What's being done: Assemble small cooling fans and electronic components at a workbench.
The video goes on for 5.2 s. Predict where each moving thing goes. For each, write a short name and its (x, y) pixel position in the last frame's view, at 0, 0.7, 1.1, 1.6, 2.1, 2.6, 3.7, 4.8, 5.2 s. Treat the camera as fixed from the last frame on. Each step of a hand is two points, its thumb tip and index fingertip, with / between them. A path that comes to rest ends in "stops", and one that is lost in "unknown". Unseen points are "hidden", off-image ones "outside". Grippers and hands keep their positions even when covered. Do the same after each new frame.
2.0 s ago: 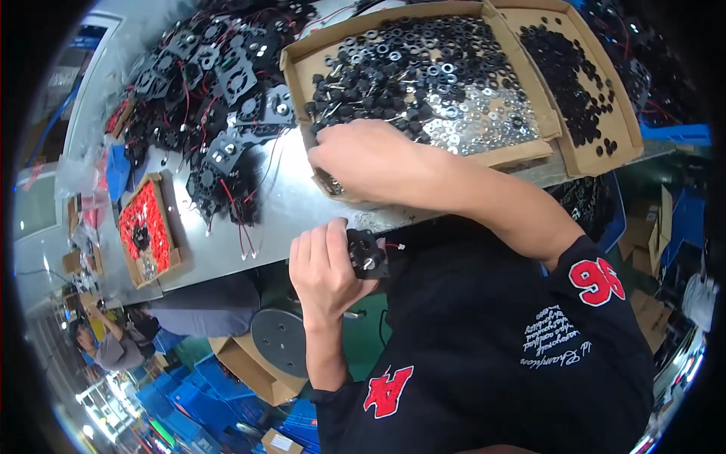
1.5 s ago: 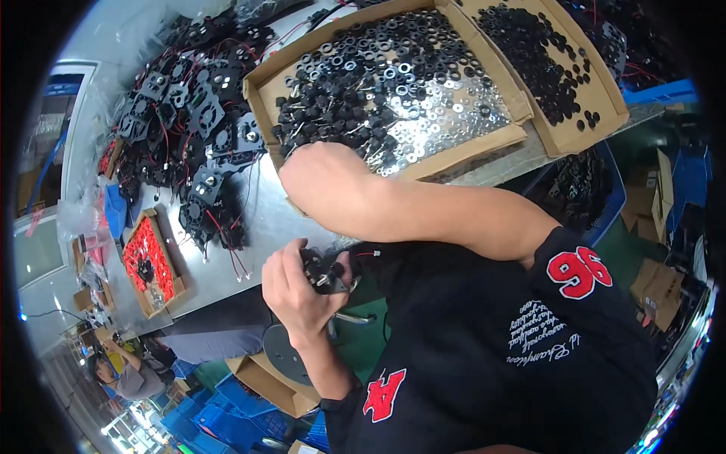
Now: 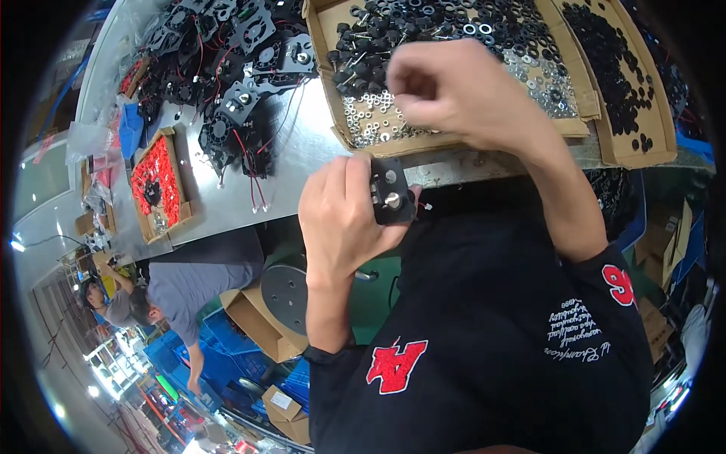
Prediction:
black cooling fan with bracket and wire: (382, 193) (451, 126) (452, 128) (453, 128) (456, 133) (453, 130) (434, 124) (319, 142) (188, 119)
small silver nut: hidden (472, 132) (470, 134) (470, 133) (470, 131) (463, 133) (451, 123) hidden hidden
left hand: (405, 186)/(371, 161) (437, 138)/(425, 108) (438, 142)/(425, 116) (441, 145)/(427, 119) (446, 150)/(428, 121) (440, 145)/(423, 121) (436, 146)/(408, 119) (363, 150)/(300, 120) (199, 105)/(185, 105)
right hand: (403, 95)/(407, 91) (491, 139)/(479, 119) (490, 142)/(480, 125) (489, 141)/(476, 121) (483, 166)/(496, 134) (480, 156)/(494, 86) (472, 142)/(495, 79) (527, 159)/(550, 99) (569, 140)/(591, 108)

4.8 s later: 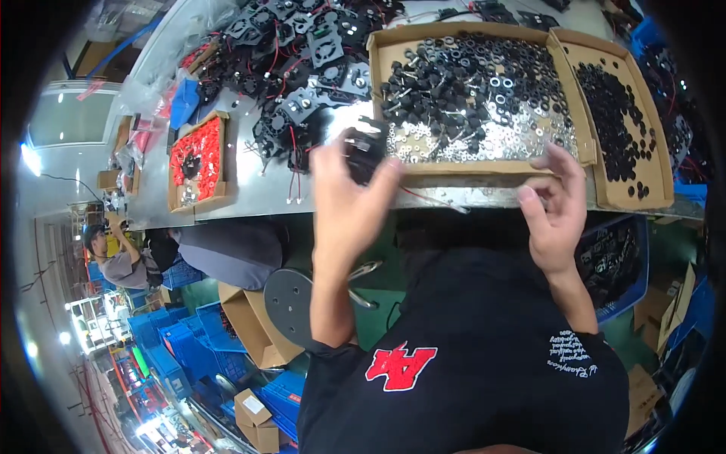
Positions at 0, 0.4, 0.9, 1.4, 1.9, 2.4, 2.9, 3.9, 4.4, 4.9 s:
black cooling fan with bracket and wire: (363, 151) (251, 108) hidden hidden hidden hidden hidden hidden hidden hidden
black cooling fan with bracket and wire: hidden hidden (681, 131) (531, 120) (466, 185) (458, 174) (445, 183) (433, 162) (474, 173) (468, 172)
screw with black knob: hidden hidden hidden hidden hidden hidden hidden (511, 145) (507, 164) (494, 165)
left hand: (396, 164)/(351, 131) (263, 99)/(249, 96) (345, 145)/(341, 146) (528, 186)/(522, 147) (482, 196)/(472, 159) (470, 179)/(485, 156) (449, 181)/(467, 163) (473, 175)/(424, 130) (508, 172)/(496, 154) (500, 169)/(492, 156)
right hand: (528, 190)/(551, 142) (564, 177)/(584, 150) (685, 132)/(689, 128) (571, 155)/(566, 138) (580, 143)/(585, 128) (622, 121)/(620, 111) (504, 125)/(505, 112) (522, 156)/(517, 131) (517, 181)/(526, 156) (621, 150)/(627, 143)

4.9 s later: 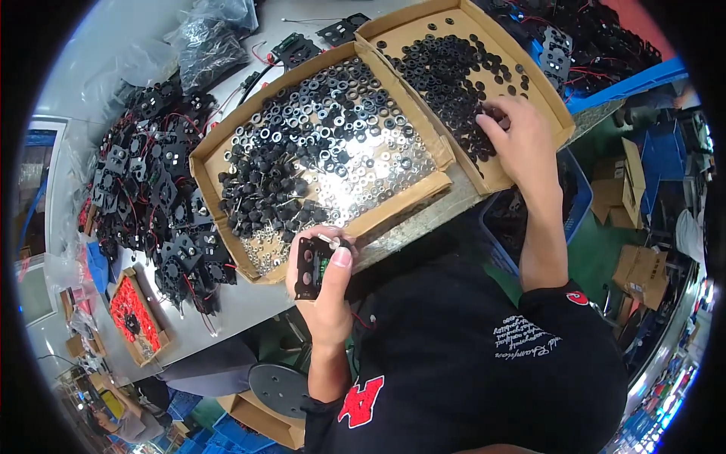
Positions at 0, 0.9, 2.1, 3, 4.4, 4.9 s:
black cooling fan with bracket and wire: (315, 267) (348, 272) (334, 257) (289, 301) (309, 284) (309, 307)
screw with black knob: (338, 243) (374, 249) hidden (307, 265) (311, 288) (314, 316)
black washer: hidden (376, 233) hidden (305, 272) hidden hidden
left hand: (342, 248)/(334, 231) (383, 260)/(370, 242) (338, 249)/(338, 224) (316, 307)/(309, 279) (332, 279)/(285, 256) (315, 288)/(284, 279)
right hand: (488, 115)/(494, 102) (387, 231)/(368, 216) (359, 255)/(340, 238) (321, 270)/(299, 252) (333, 284)/(312, 265) (362, 163)/(360, 147)

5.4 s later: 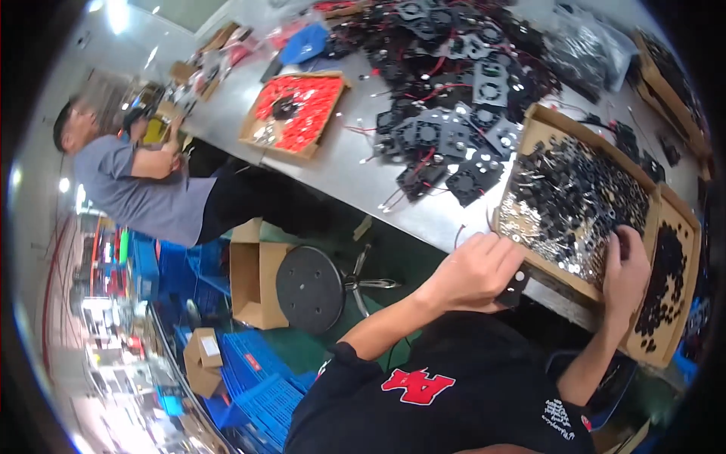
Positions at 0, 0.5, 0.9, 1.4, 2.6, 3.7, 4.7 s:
black cooling fan with bracket and wire: (510, 285) (498, 233) (522, 249) (518, 249) (529, 270) (535, 260) (492, 283)
screw with black knob: (498, 266) (501, 241) (508, 249) (515, 258) (530, 274) hidden (490, 290)
silver washer: hidden hidden hidden hidden hidden (545, 244) (489, 290)
left hand: (517, 283)/(515, 253) (521, 243)/(516, 215) (518, 261)/(530, 219) (513, 248)/(529, 216) (522, 274)/(528, 241) (524, 238)/(527, 230) (490, 276)/(493, 258)
right hand: (619, 236)/(622, 229) (587, 259)/(587, 237) (539, 275)/(544, 253) (610, 253)/(615, 245) (623, 253)/(621, 247) (547, 264)/(546, 252) (523, 216)/(526, 215)

